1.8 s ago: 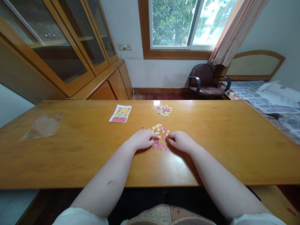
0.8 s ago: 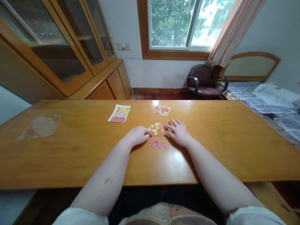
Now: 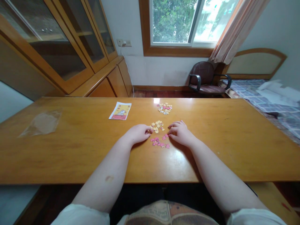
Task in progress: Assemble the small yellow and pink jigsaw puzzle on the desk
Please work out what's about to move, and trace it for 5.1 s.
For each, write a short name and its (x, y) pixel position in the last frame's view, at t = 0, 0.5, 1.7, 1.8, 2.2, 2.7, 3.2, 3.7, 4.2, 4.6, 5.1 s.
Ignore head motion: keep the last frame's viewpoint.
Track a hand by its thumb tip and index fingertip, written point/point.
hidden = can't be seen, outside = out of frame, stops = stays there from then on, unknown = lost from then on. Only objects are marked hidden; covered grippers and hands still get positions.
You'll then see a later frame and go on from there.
left hand: (149, 135)/(152, 134) (150, 135)/(154, 131) (152, 131)/(153, 130) (150, 129)/(151, 128) (150, 132)/(151, 130) (149, 130)/(148, 128) (149, 132)/(147, 130) (153, 132)/(149, 130) (153, 130)/(150, 130) (154, 131)/(150, 118) (152, 127)/(152, 120)
right hand: (170, 135)/(168, 136) (172, 132)/(170, 128) (165, 136)/(164, 133) (166, 135)/(165, 132) (168, 133)/(167, 131) (173, 131)/(170, 130) (170, 128)/(169, 128) (168, 130)/(167, 129) (162, 138)/(161, 129) stops

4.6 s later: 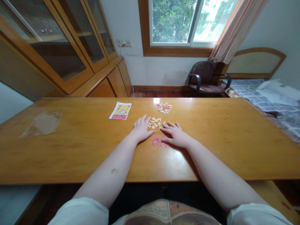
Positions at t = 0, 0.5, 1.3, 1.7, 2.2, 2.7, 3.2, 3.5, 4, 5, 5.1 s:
left hand: (154, 131)/(150, 118) (153, 126)/(152, 119) (150, 133)/(155, 132) (154, 138)/(157, 137) (156, 140)/(156, 138) (154, 143)/(158, 143) (152, 143)/(152, 142) (151, 141)/(149, 139) (149, 135)/(150, 134) (151, 135)/(152, 135) (152, 136)/(154, 137)
right hand: (162, 141)/(160, 129) (162, 140)/(160, 128) (167, 134)/(165, 131) (167, 137)/(166, 136) (164, 147)/(165, 145) (167, 140)/(169, 141) (170, 145)/(170, 143) (165, 143)/(166, 141) (169, 132)/(170, 134) (161, 141)/(157, 137) (164, 137)/(161, 135)

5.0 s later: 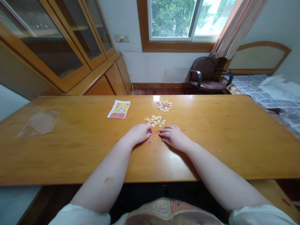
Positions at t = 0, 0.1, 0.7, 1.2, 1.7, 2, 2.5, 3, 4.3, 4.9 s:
pink and white puzzle piece: (150, 142) (150, 142) (150, 142) (151, 143) (153, 142) (154, 141) (156, 141) stops
pink puzzle piece: hidden hidden hidden hidden hidden hidden hidden (166, 136) (161, 135) (158, 137)
left hand: (151, 134)/(151, 133) (152, 135)/(154, 136) (153, 133)/(152, 135) (150, 144)/(151, 139) (152, 142)/(153, 141) (153, 142)/(154, 141) (155, 140)/(155, 137) (156, 140)/(157, 138) (160, 135)/(162, 133) (157, 137)/(157, 136)
right hand: (161, 139)/(157, 136) (164, 136)/(161, 134) (160, 140)/(158, 139) (163, 141)/(163, 141) (162, 142)/(161, 140) (170, 141)/(168, 141) (171, 134)/(170, 135) (167, 135)/(167, 135) (162, 137)/(162, 135) (161, 151)/(159, 145)

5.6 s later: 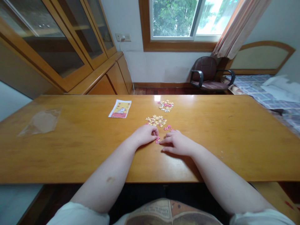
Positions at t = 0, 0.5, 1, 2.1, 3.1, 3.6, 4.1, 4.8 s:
pink puzzle piece: (146, 125) (146, 125) (146, 125) (146, 125) (147, 127) (149, 130) (150, 131) (157, 135)
left hand: (157, 137)/(157, 137) (157, 138)/(157, 138) (159, 141)/(157, 136) (160, 143)/(159, 138) (145, 127)/(148, 128) (150, 131)/(149, 129) (148, 132)/(148, 132) (158, 134)/(158, 135)
right hand: (163, 151)/(160, 145) (162, 150)/(159, 145) (178, 127)/(177, 129) (167, 137)/(165, 129) (169, 133)/(168, 131) (168, 134)/(168, 131) (167, 135)/(167, 133) (162, 153)/(159, 143)

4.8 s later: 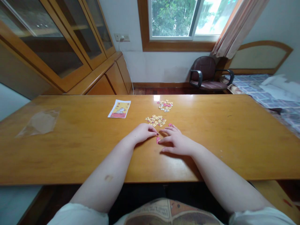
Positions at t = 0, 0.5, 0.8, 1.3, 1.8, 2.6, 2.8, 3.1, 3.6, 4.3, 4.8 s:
left hand: (157, 134)/(157, 135) (158, 135)/(160, 136) (158, 135)/(160, 136) (157, 136)/(158, 136) (159, 143)/(159, 135) (156, 143)/(155, 135) (156, 144)/(155, 135) (157, 142)/(156, 135) (167, 140)/(166, 137) (181, 158)/(177, 155) (180, 163)/(176, 152)

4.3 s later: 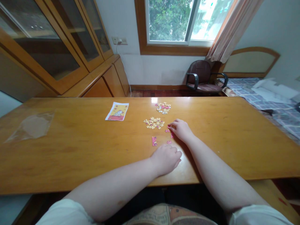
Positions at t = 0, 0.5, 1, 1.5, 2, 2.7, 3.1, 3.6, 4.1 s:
pink puzzle piece: (169, 127) (171, 124) (170, 132) (169, 137) stops
left hand: (180, 161)/(176, 158) (179, 166)/(175, 154) (177, 164)/(174, 151) (177, 164)/(173, 153) (177, 164)/(173, 152) (177, 162)/(173, 151) (177, 162)/(174, 150) stops
right hand: (169, 127)/(168, 126) (171, 126)/(170, 123) (167, 135)/(169, 134) (168, 138)/(169, 139) (168, 138)/(168, 139) (170, 131)/(169, 132) (168, 131)/(168, 132) (169, 132)/(170, 134) (167, 132)/(167, 132)

